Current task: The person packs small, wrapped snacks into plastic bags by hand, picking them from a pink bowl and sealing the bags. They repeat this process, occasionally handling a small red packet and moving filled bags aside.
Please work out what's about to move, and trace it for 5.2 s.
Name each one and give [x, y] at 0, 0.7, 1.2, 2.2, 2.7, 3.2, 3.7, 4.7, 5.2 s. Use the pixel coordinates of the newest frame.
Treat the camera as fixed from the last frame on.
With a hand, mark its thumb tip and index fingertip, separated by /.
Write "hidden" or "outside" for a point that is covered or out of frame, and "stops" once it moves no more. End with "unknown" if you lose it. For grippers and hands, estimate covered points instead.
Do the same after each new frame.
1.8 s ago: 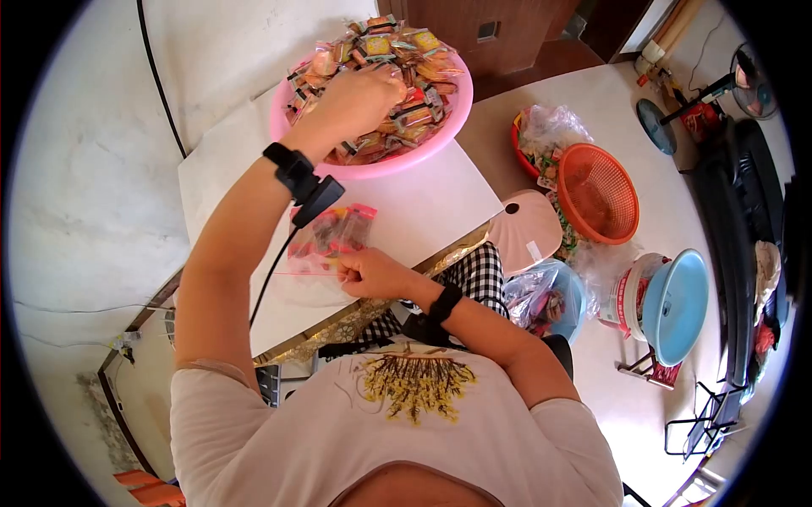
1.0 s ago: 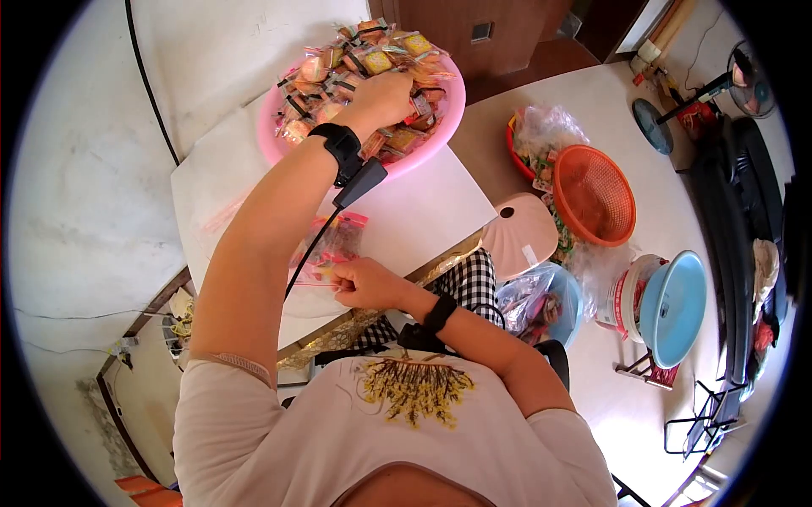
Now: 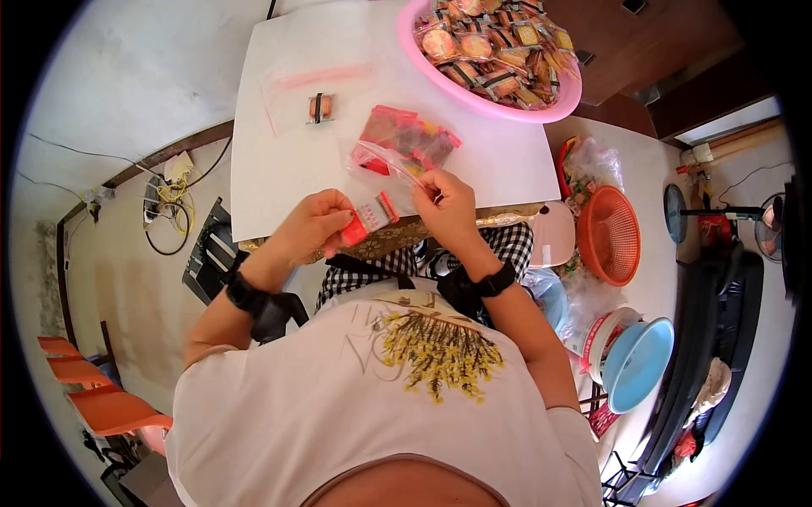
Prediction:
clear zip bag with snacks: [401, 152] [390, 160] [382, 163] [383, 160] [382, 157] [388, 158] [384, 158] [392, 153] [384, 162]
small red snack packet: [368, 218] [369, 233] [379, 262] [373, 235] [386, 204] [397, 157] [373, 142] [385, 128] [381, 138]
left hand: [351, 211]/[351, 214] [342, 226]/[341, 227] [359, 250]/[358, 252] [354, 259]/[349, 262] [368, 216]/[371, 220] [385, 201]/[393, 190] [379, 191]/[377, 151] [389, 173]/[390, 155] [355, 235]/[357, 225]
right hand: [415, 190]/[419, 191] [403, 219]/[408, 215] [393, 206]/[404, 204] [406, 200]/[409, 195] [403, 194]/[408, 188] [380, 209]/[383, 205] [371, 217]/[376, 213] [373, 214]/[381, 212] [399, 223]/[396, 215]

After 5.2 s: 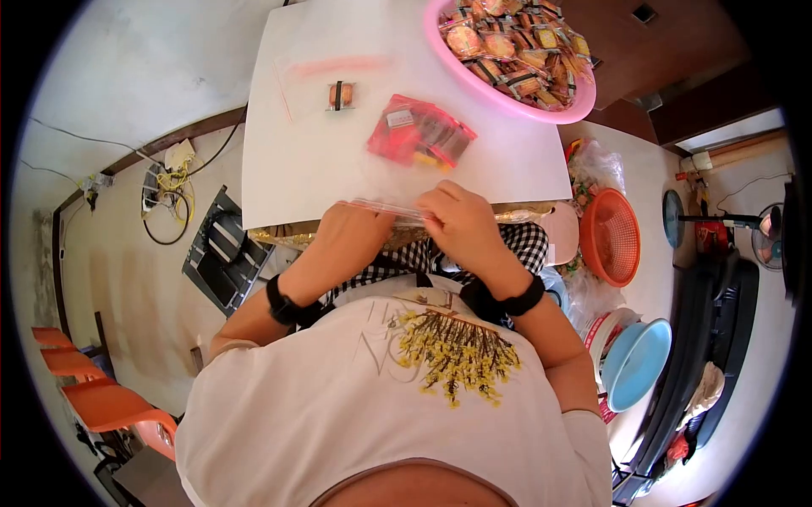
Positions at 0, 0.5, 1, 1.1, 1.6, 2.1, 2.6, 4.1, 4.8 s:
clear zip bag with snacks: [411, 155] [408, 168] [413, 164] [414, 162] [427, 144] [428, 148] [429, 148] [418, 148] [431, 148]
round wrapped pastry: [464, 42] [464, 42] [464, 42] [464, 42] [464, 42] [464, 46] [372, 165] [400, 161] [400, 161]
left hand: [377, 228]/[379, 217] [368, 265]/[374, 240] [375, 204]/[376, 163] [381, 195]/[383, 152] [440, 61]/[442, 42] [460, 43]/[460, 28] [358, 164]/[360, 158] [360, 116]/[354, 114] [340, 86]/[336, 81]
right hand: [426, 217]/[424, 208] [438, 258]/[430, 250] [428, 234]/[425, 224] [427, 228]/[425, 220] [434, 196]/[438, 192] [433, 196]/[434, 191] [429, 206]/[434, 187] [419, 221]/[411, 205] [427, 221]/[424, 211]

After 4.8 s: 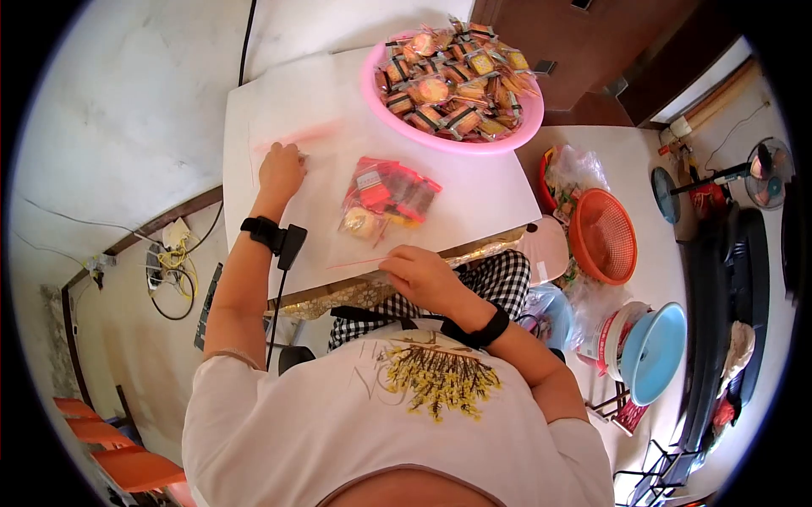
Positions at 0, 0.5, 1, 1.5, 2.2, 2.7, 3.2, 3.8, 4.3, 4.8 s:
round wrapped pastry: [433, 90] [433, 90] [435, 93] [340, 168] [356, 236] [389, 232] [402, 231] [402, 231] [402, 231] hidden
square wrapped cake with black stripe: [302, 160] [399, 93] [388, 88] [388, 88] [388, 88] [388, 88] [388, 88] [395, 87] [329, 202] hidden
left hand: [299, 162]/[295, 157] [384, 89]/[388, 76] [430, 101]/[442, 75] [316, 161]/[351, 150] [356, 249]/[367, 240] [374, 248]/[361, 219] [375, 284]/[389, 264] [392, 97]/[393, 74] [332, 225]/[327, 199] [371, 271]/[374, 253]
right hand: [392, 277]/[387, 269] [398, 272]/[395, 265] [399, 275]/[396, 269] [394, 276]/[388, 267] [384, 289]/[365, 272] [390, 281]/[374, 270] [397, 271]/[387, 261] [403, 277]/[394, 270] [400, 270]/[385, 248] [390, 276]/[371, 247]

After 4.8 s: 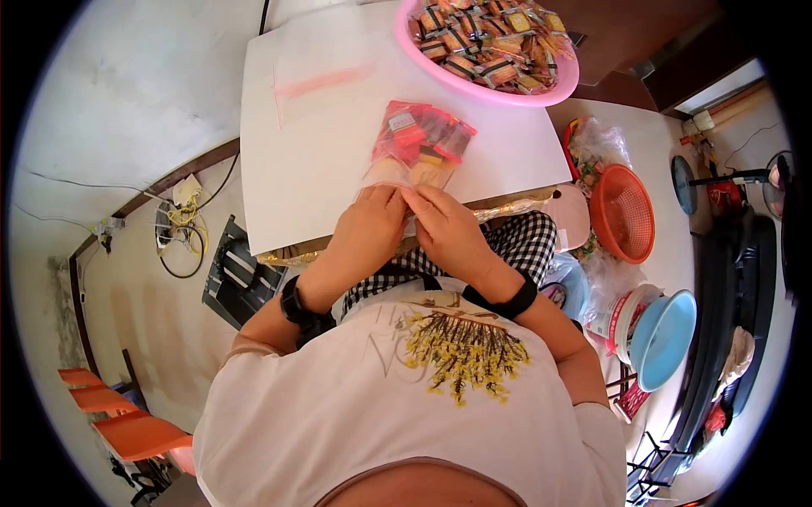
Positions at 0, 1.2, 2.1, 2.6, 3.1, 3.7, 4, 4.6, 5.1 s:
clear zip bag with snacks: [416, 152] [441, 148] [425, 154] [415, 149] [413, 151] [404, 161] [407, 161] [411, 151] [428, 114]
square yellow wrapped cake: hidden hidden [368, 151] [402, 206] [399, 157] [386, 152] [386, 152] [386, 152] hidden
left hand: [400, 216]/[405, 195] [472, 91]/[472, 84] [356, 154]/[366, 113] [398, 221]/[407, 183] [408, 178]/[399, 161] [361, 245]/[368, 234] [345, 219]/[353, 204] [349, 177]/[346, 173] [352, 106]/[346, 100]
right hand: [422, 221]/[404, 187] [446, 207]/[435, 192] [435, 221]/[422, 189] [426, 217]/[412, 190] [408, 223]/[393, 203] [422, 243]/[414, 229] [434, 239]/[425, 231] [450, 210]/[440, 194] [508, 128]/[518, 122]

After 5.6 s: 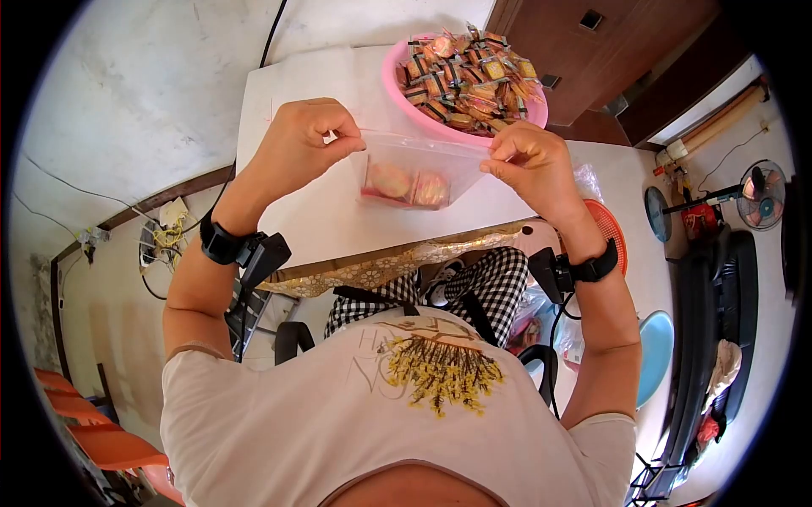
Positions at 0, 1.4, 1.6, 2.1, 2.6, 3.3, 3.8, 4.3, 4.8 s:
clear zip bag with snacks: [415, 171] [414, 155] [407, 163] [406, 167] [415, 167] [422, 167] [424, 168] [418, 167] [433, 189]
left hand: [355, 142]/[346, 141] [374, 103]/[367, 111] [381, 104]/[372, 112] [394, 125]/[395, 109] [399, 119]/[400, 125] [381, 119]/[379, 128] [373, 121]/[369, 127] [362, 117]/[361, 124] [456, 144]/[460, 126]
right hand: [485, 164]/[503, 163] [466, 119]/[476, 101] [415, 125]/[419, 94] [412, 121]/[408, 106] [430, 131]/[431, 120] [492, 148]/[490, 130] [509, 150]/[507, 134] [490, 134]/[490, 140] [481, 135]/[481, 142]

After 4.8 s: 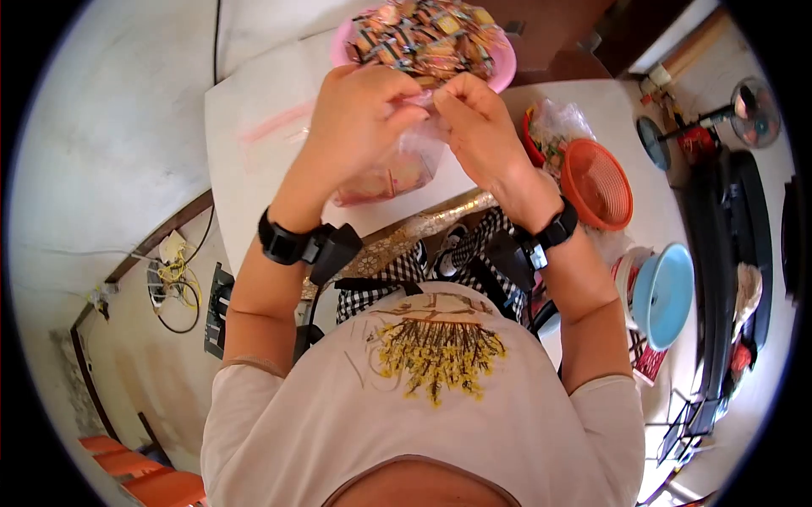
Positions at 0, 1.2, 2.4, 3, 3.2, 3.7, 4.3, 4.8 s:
clear zip bag with snacks: [396, 162] [573, 285] hidden hidden hidden hidden hidden hidden
empty clear zip bag: hidden hidden [260, 103] [279, 98] [286, 112] [352, 152] [358, 161] [364, 160]
left hand: [410, 109]/[409, 89] [410, 223]/[429, 176] [290, 114]/[288, 106] [297, 119]/[296, 124] [262, 105]/[274, 105] [295, 140]/[312, 130] [377, 214]/[373, 201] [370, 200]/[366, 201]
right hand: [435, 92]/[437, 99] [590, 295]/[585, 295] [444, 149]/[444, 150] [444, 152]/[445, 151] [435, 152]/[438, 150] [406, 169]/[397, 175] [405, 168]/[407, 176] [386, 185]/[387, 192]

